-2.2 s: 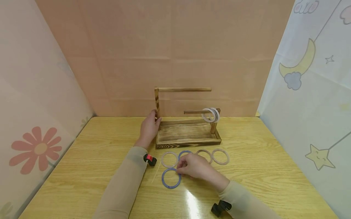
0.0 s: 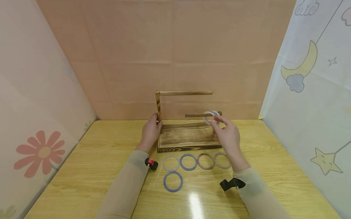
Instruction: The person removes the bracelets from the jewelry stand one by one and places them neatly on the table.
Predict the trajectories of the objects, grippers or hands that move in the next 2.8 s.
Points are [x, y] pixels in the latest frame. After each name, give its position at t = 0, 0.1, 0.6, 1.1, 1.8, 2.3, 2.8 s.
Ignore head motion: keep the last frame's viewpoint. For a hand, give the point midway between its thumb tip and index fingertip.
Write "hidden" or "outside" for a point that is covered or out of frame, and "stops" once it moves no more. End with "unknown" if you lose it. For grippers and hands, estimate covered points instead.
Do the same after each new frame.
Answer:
white bangle: [210, 118] [210, 118] [209, 118] [208, 118] [207, 119] [205, 118] [199, 118]
right hand: [215, 120] [216, 120] [219, 119] [216, 121] [213, 121] [211, 120] [205, 121]

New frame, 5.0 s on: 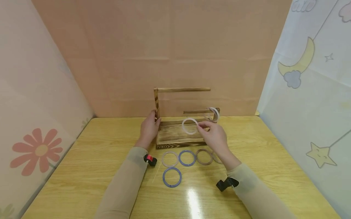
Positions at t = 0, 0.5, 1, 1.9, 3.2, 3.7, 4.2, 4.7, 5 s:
white bangle: [190, 126] [192, 134] [193, 144] [193, 160] [193, 173] [192, 176] stops
right hand: [200, 126] [202, 134] [202, 144] [201, 160] [202, 172] [201, 172] [202, 172] [203, 166] [205, 153]

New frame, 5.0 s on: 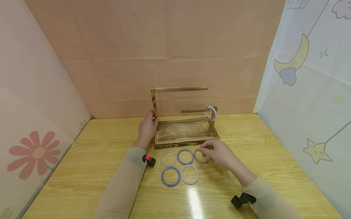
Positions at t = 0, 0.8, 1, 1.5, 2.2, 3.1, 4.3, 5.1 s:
translucent mauve bangle: [209, 113] [209, 113] [209, 113] [209, 113] [208, 113] [208, 113] [207, 113] [196, 114]
right hand: [202, 152] [214, 122] [216, 119] [216, 113] [214, 111] [212, 114] [210, 115] [201, 115]

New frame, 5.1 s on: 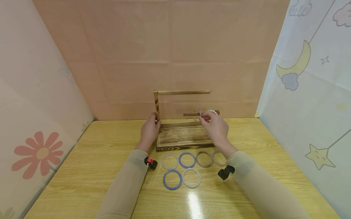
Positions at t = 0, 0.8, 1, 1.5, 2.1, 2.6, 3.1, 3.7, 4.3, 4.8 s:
translucent mauve bangle: [198, 117] [188, 116] [187, 117] [187, 119] [190, 123] [195, 129] [203, 135] [211, 144] [211, 155] [212, 164]
right hand: [203, 118] [195, 118] [194, 119] [195, 119] [199, 122] [205, 126] [212, 132] [221, 142] [220, 153] [221, 161]

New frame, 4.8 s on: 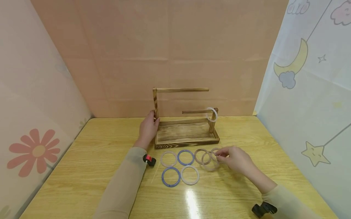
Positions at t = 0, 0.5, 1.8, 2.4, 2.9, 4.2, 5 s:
translucent mauve bangle: [210, 161] [211, 167] [209, 173] stops
right hand: [219, 158] [219, 164] [217, 169] [216, 169] [217, 163] [223, 125] [222, 114]

